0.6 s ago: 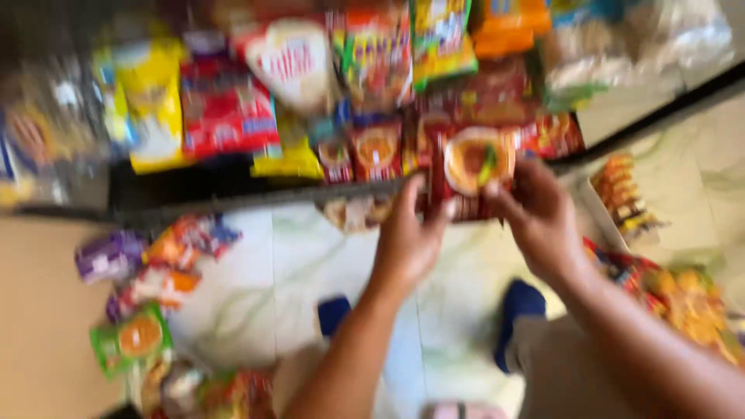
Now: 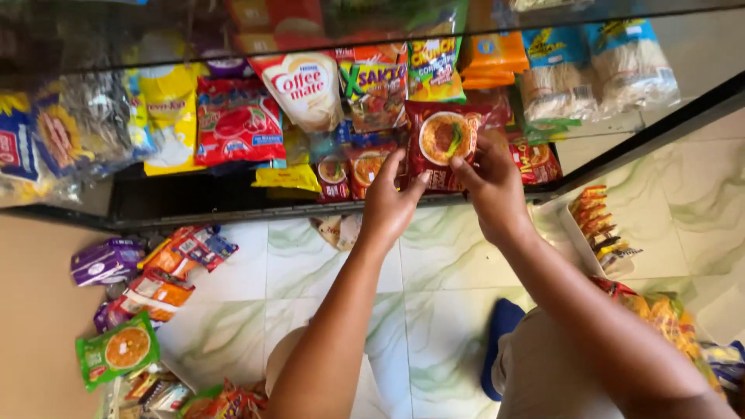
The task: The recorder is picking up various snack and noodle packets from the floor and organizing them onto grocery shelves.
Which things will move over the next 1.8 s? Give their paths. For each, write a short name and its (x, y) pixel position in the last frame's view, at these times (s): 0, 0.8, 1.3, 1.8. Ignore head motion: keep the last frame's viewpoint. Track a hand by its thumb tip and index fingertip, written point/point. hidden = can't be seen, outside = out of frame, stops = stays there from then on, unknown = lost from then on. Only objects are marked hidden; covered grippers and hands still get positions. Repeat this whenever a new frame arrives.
dark red spicy beef noodle packet: (445, 144) (450, 167) (455, 221) (465, 219)
left hand: (428, 175)/(402, 149) (445, 192)/(414, 160) (449, 239)/(422, 212) (466, 235)/(442, 214)
right hand: (454, 158)/(458, 136) (470, 179)/(469, 159) (473, 247)/(470, 222) (478, 232)/(475, 220)

